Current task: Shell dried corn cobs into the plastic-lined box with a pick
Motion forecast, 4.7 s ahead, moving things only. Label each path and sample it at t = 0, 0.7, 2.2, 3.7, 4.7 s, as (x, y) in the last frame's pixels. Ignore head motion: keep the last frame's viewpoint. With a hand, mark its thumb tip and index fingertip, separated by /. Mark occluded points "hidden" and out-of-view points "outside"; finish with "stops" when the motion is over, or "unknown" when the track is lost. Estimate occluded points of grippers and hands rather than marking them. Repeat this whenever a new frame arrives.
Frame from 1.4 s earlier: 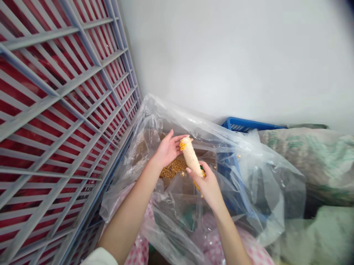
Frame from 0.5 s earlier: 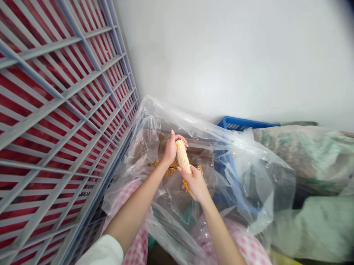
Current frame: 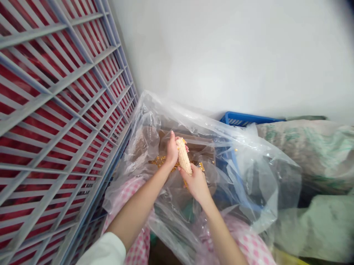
dried corn cob: (185, 160) (186, 162) (190, 169) (192, 172) (193, 169)
green-handled metal pick: hidden hidden (178, 170) (180, 182) (184, 179)
left hand: (172, 131)/(182, 141) (176, 132)/(186, 144) (177, 130)/(187, 144) (179, 130)/(190, 145) (181, 132)/(186, 147)
right hand: (179, 168)/(181, 171) (181, 168)/(183, 171) (183, 166)/(182, 170) (189, 173)/(185, 179) (193, 168)/(190, 176)

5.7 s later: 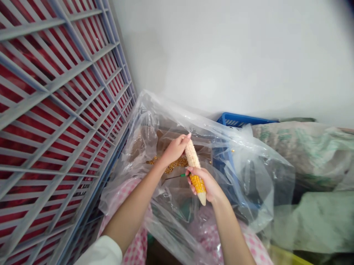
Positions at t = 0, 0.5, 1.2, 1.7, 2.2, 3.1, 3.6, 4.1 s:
dried corn cob: (195, 169) (200, 166) (220, 148) (207, 138) (205, 170) (183, 167) (186, 166) (189, 165)
green-handled metal pick: (183, 175) (187, 172) (206, 144) (239, 165) (221, 169) (190, 174) (191, 172) (196, 168)
left hand: (191, 135)/(188, 145) (184, 136)/(187, 132) (199, 154)/(203, 171) (187, 143)/(191, 161) (185, 142)/(183, 148) (168, 131)/(185, 145) (177, 134)/(190, 148) (178, 131)/(190, 144)
right hand: (188, 168)/(187, 174) (196, 165)/(192, 171) (207, 157)/(208, 147) (251, 149)/(240, 155) (221, 173)/(204, 166) (177, 179)/(181, 178) (182, 176)/(183, 176) (184, 174)/(187, 177)

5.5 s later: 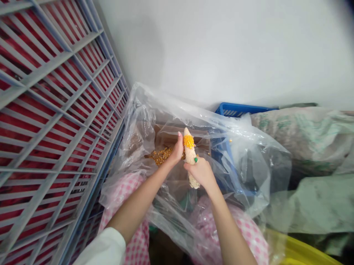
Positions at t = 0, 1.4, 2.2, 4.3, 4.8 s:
dried corn cob: (190, 157) (186, 164) (192, 158) (188, 156) (190, 155)
green-handled metal pick: (196, 160) (188, 166) (197, 161) hidden (215, 151)
left hand: (178, 132)/(189, 139) (186, 137)/(183, 135) (199, 146)/(194, 146) (186, 146)/(188, 160) (188, 143)/(192, 165)
right hand: (188, 165)/(188, 167) (184, 173)/(186, 172) (188, 168)/(188, 170) (252, 135)/(233, 152) (200, 148)/(196, 140)

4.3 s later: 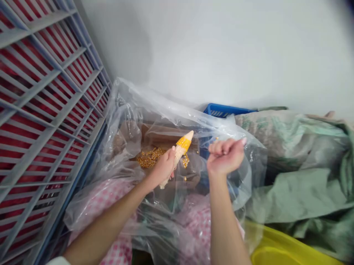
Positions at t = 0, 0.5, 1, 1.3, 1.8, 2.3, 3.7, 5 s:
dried corn cob: (177, 157) (179, 157) (181, 155) (186, 157) (158, 148) (165, 149) (151, 141) (160, 142)
green-handled metal pick: hidden (204, 152) (206, 152) (199, 174) (198, 170) (208, 173) (177, 166) (178, 168)
left hand: (175, 147)/(177, 161) (176, 145)/(181, 167) (175, 141)/(177, 149) (167, 135)/(176, 151) (163, 132)/(163, 134) (172, 137)/(169, 144) (150, 122)/(154, 131) (163, 127)/(162, 132)
right hand: (238, 136)/(221, 153) (189, 149)/(185, 141) (188, 150)/(190, 138) (181, 163)/(185, 154) (229, 152)/(205, 176) (248, 164)/(214, 176) (174, 163)/(175, 174) (172, 165)/(175, 178)

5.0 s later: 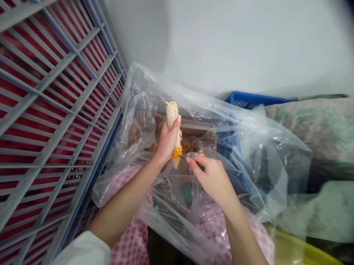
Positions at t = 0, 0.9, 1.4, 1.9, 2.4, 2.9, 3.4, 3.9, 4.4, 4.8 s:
dried corn cob: (175, 134) (169, 137) (170, 133) (173, 137) (175, 135) (177, 142) (178, 139) stops
green-handled metal pick: (195, 163) (186, 156) (194, 160) (195, 159) (192, 154) (192, 155) (193, 156) (193, 158) (191, 146) hidden
left hand: (180, 117)/(178, 123) (166, 117)/(170, 126) (174, 114)/(172, 121) (172, 115)/(174, 125) (175, 118)/(177, 128) (176, 120)/(178, 130) (177, 122)/(180, 130) (173, 119)/(177, 127) (174, 122)/(178, 128) (175, 124)/(177, 129)
right hand: (188, 159)/(191, 174) (188, 152)/(183, 163) (190, 156)/(192, 170) (188, 154)/(191, 168) (184, 146)/(187, 150) (186, 143)/(182, 156) (185, 143)/(183, 157) (201, 141)/(184, 150) (196, 138)/(186, 154) (189, 140)/(186, 156)

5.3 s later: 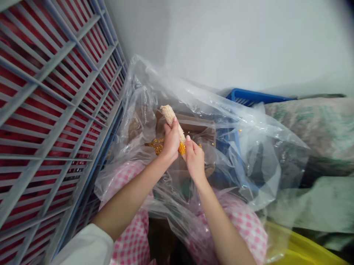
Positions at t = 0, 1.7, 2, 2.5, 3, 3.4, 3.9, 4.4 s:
dried corn cob: (176, 131) (176, 129) (171, 126) (167, 119) (171, 120) (168, 122) (166, 122) (172, 122)
green-handled metal pick: hidden hidden (204, 137) (202, 155) (200, 159) (194, 158) (198, 157) (194, 157)
left hand: (175, 117)/(176, 124) (188, 121)/(179, 119) (180, 113)/(175, 115) (177, 111)/(170, 112) (184, 115)/(175, 113) (178, 115)/(169, 115) (175, 110)/(168, 110) (183, 117)/(172, 111)
right hand: (188, 138)/(186, 152) (183, 144)/(179, 154) (201, 143)/(191, 145) (198, 151)/(194, 152) (193, 156)/(187, 158) (189, 148)/(184, 153) (191, 153)/(189, 161) (188, 152)/(185, 158)

